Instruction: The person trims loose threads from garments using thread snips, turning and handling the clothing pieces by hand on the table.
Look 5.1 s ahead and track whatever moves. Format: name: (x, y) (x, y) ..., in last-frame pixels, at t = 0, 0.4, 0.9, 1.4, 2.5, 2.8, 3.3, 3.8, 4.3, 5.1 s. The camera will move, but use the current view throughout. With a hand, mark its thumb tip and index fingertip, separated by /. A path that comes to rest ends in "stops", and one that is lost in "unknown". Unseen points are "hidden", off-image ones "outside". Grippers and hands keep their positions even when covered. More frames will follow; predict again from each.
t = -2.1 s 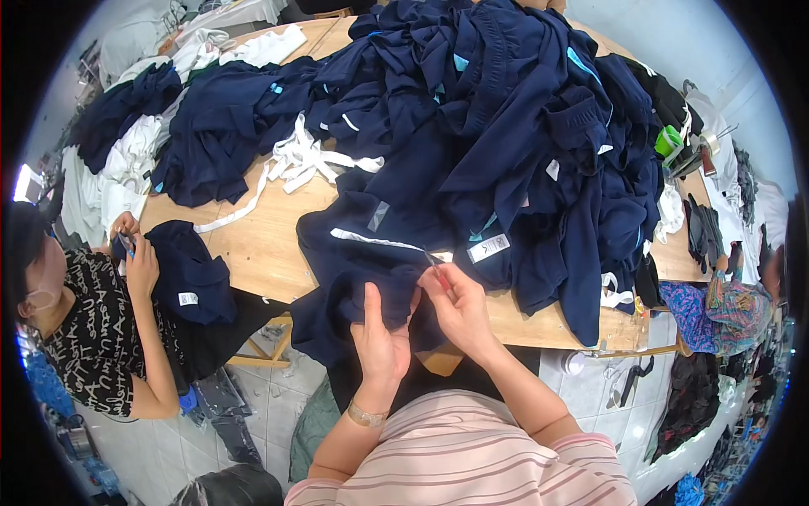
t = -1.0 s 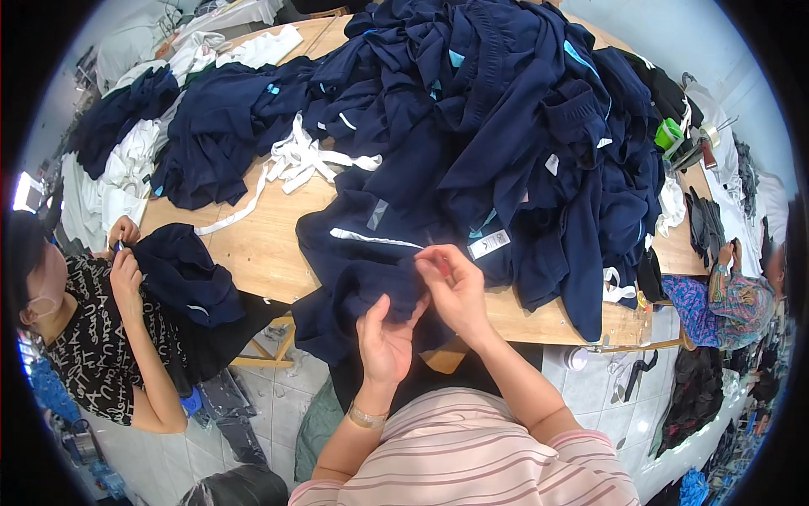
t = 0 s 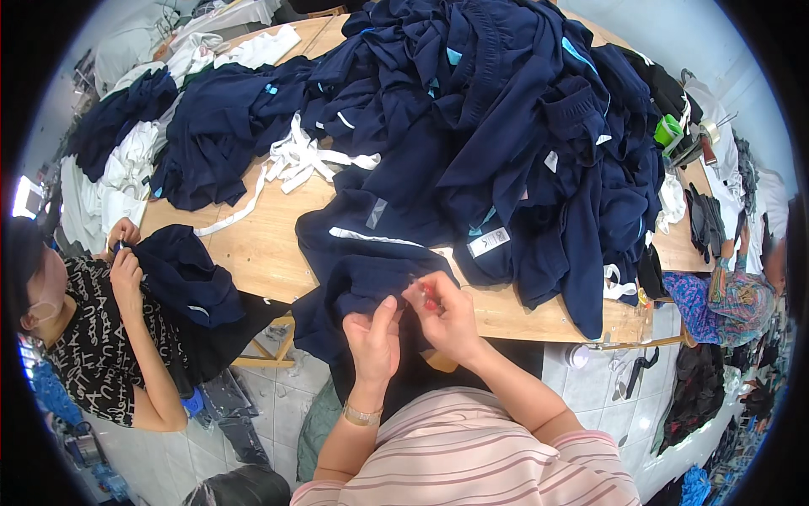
red-handled thread snips: (427, 299) (462, 273) (425, 292) (422, 295) (455, 264) (425, 286) (420, 296) (437, 277) (417, 293) (415, 287)
left hand: (387, 301)/(392, 299) (392, 300)/(391, 284) (379, 296)/(391, 286) (385, 300)/(395, 289) (386, 298)/(392, 291) (369, 290)/(388, 281) (369, 292)/(385, 285) (372, 293)/(387, 286) (394, 300)/(394, 292) (382, 298)/(386, 292)
right hand: (410, 294)/(414, 288) (459, 275)/(440, 290) (413, 303)/(438, 291) (413, 305)/(436, 293) (442, 284)/(443, 291) (422, 297)/(432, 294) (408, 310)/(431, 298) (419, 289)/(429, 285) (412, 297)/(416, 284) (405, 293)/(414, 282)

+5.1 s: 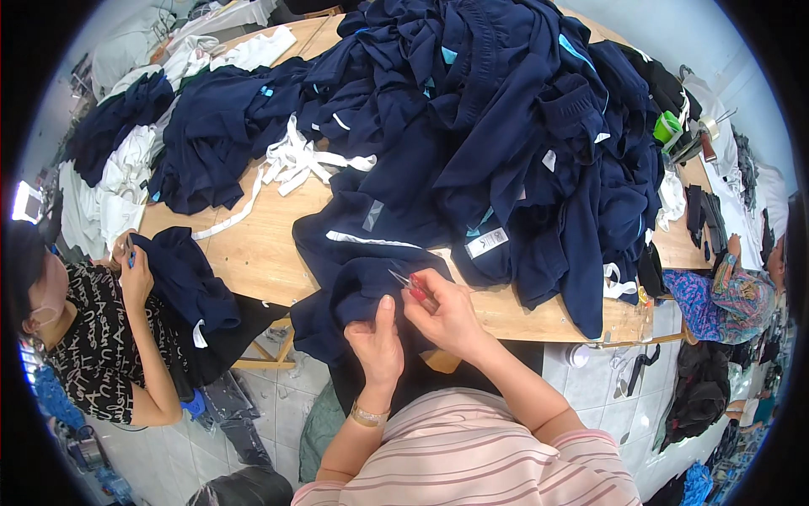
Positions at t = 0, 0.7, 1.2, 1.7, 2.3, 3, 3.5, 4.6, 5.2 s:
red-handled thread snips: (413, 288) (414, 287) (424, 292) (422, 296) (419, 294) (513, 284) (524, 279) (437, 271) (421, 323)
navy garment with white stripe: (369, 281) (370, 281) (369, 278) (369, 278) (367, 279) (482, 207) (509, 210) (366, 287) (367, 283)
left hand: (380, 300)/(385, 294) (381, 301)/(387, 290) (372, 290)/(381, 285) (373, 292)/(383, 286) (375, 292)/(381, 286) (389, 255)/(389, 239) (413, 246)/(411, 237) (395, 305)/(391, 280) (387, 299)/(388, 292)
right hand: (403, 295)/(412, 284) (406, 295)/(411, 283) (423, 296)/(431, 294) (411, 309)/(430, 296) (410, 308)/(427, 295) (504, 286)/(511, 288) (518, 280)/(518, 283) (409, 286)/(404, 264) (424, 305)/(411, 289)

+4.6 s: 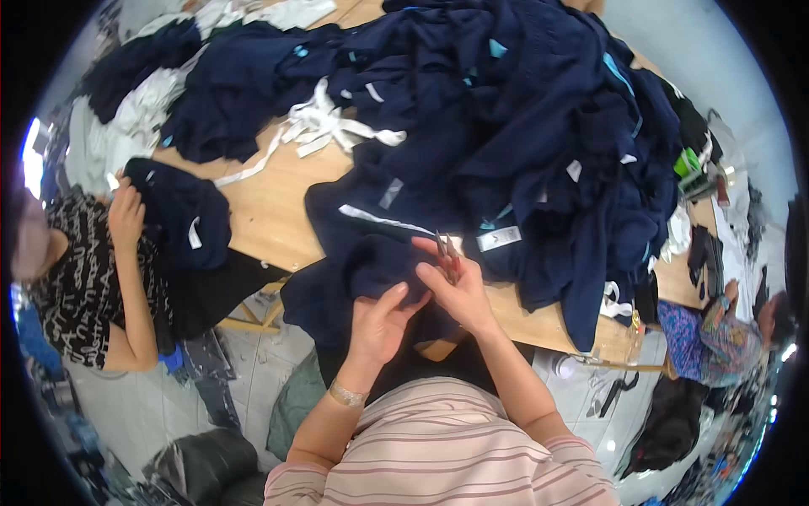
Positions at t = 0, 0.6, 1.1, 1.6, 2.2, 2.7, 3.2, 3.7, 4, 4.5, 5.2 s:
red-handled thread snips: (449, 259) (425, 308) (461, 288) (435, 300) (453, 294) (446, 298) (438, 286) (433, 288) (435, 288) (429, 286) (433, 298)
left hand: (402, 287)/(402, 261) (395, 279)/(397, 272) (392, 274)/(405, 266) (396, 281)/(403, 278) (397, 279)/(407, 273) (405, 286)/(407, 286) (394, 279)/(406, 275) (394, 281)/(404, 275) (399, 286)/(399, 283) stops
right hand: (420, 269)/(417, 247) (430, 290)/(421, 272) (440, 275)/(442, 265) (430, 289)/(428, 271) (430, 281)/(431, 270) (424, 289)/(428, 281) (423, 295)/(443, 288) (418, 297)/(441, 292) (422, 295)/(445, 291) (415, 297)/(441, 287) (409, 294)/(422, 272)

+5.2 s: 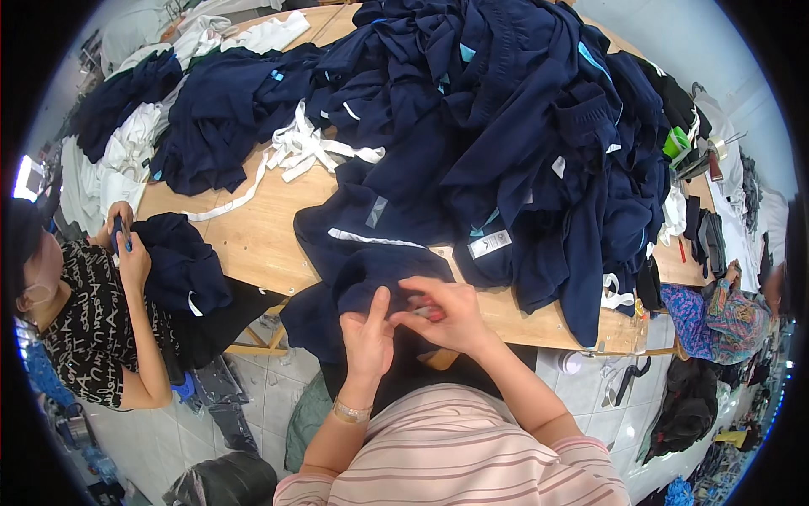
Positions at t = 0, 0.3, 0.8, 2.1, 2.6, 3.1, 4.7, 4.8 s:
red-handled thread snips: (426, 310) (461, 293) (454, 305) (424, 299) (426, 293) (419, 296) (443, 267) (430, 269)
navy garment with white stripe: (369, 277) (370, 276) (370, 277) (370, 276) (370, 275) (369, 275) (381, 292) (381, 292)
left hand: (381, 295)/(390, 295) (370, 284)/(388, 278) (389, 291)/(391, 286) (396, 299)/(392, 290) (394, 298)/(394, 289) (382, 290)/(391, 286) (401, 301)/(386, 297) (403, 303)/(389, 298)
right hand: (402, 308)/(412, 285) (432, 287)/(438, 285) (427, 299)/(433, 294) (413, 308)/(434, 302) (414, 302)/(434, 291) (401, 292)/(398, 277) (411, 289)/(404, 274) (403, 286)/(399, 274)

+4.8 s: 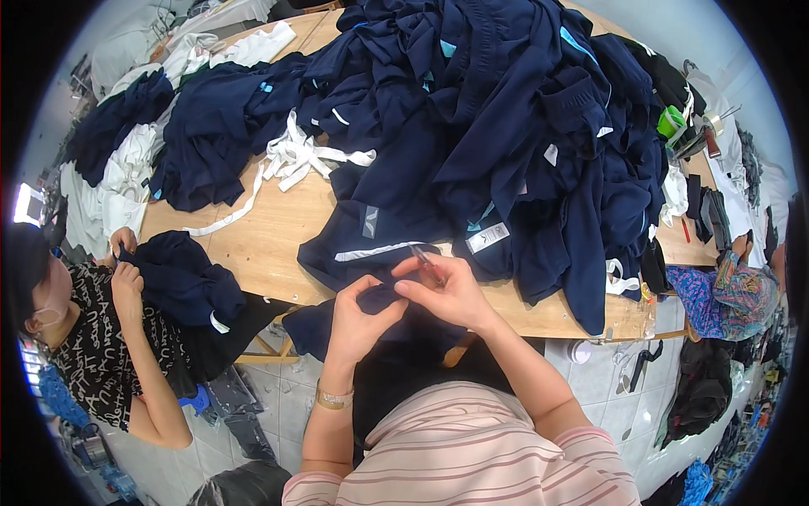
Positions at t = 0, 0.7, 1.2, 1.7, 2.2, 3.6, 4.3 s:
red-handled thread snips: (429, 267) (442, 267) (421, 282) (423, 283) (420, 284) (427, 266) (431, 267)
left hand: (404, 303)/(391, 298) (398, 297)/(385, 285) (399, 301)/(386, 285) (398, 300)/(386, 285) (402, 302)/(388, 287) (405, 306)/(388, 277) (385, 287)/(381, 283)
right hand: (402, 286)/(398, 274) (438, 265)/(439, 276) (415, 295)/(436, 286) (419, 294)/(437, 285) (413, 298)/(435, 285) (403, 288)/(409, 285) (407, 289)/(414, 280)

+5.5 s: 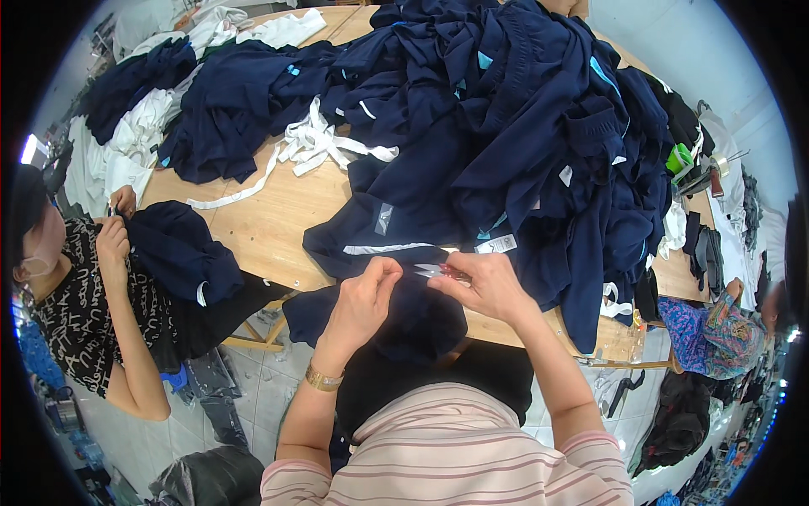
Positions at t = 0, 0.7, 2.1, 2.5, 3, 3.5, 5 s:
red-handled thread snips: (439, 271) (433, 274) (477, 248) (447, 254) (437, 230) (436, 271) (440, 273)
navy garment with white stripe: (401, 292) (403, 293) (405, 296) (397, 286) (389, 260) (361, 232) (399, 288)
left hand: (395, 275)/(392, 271) (401, 270)/(398, 267) (417, 277)/(388, 241) (373, 268)/(369, 245) (391, 270)/(370, 240) (347, 191)/(332, 186) (399, 278)/(406, 279)
right hand: (432, 282)/(458, 275) (427, 289)/(453, 274) (449, 261)/(454, 254) (421, 265)/(425, 270) (407, 243)/(410, 244) (399, 276)/(417, 262) (414, 285)/(412, 275)

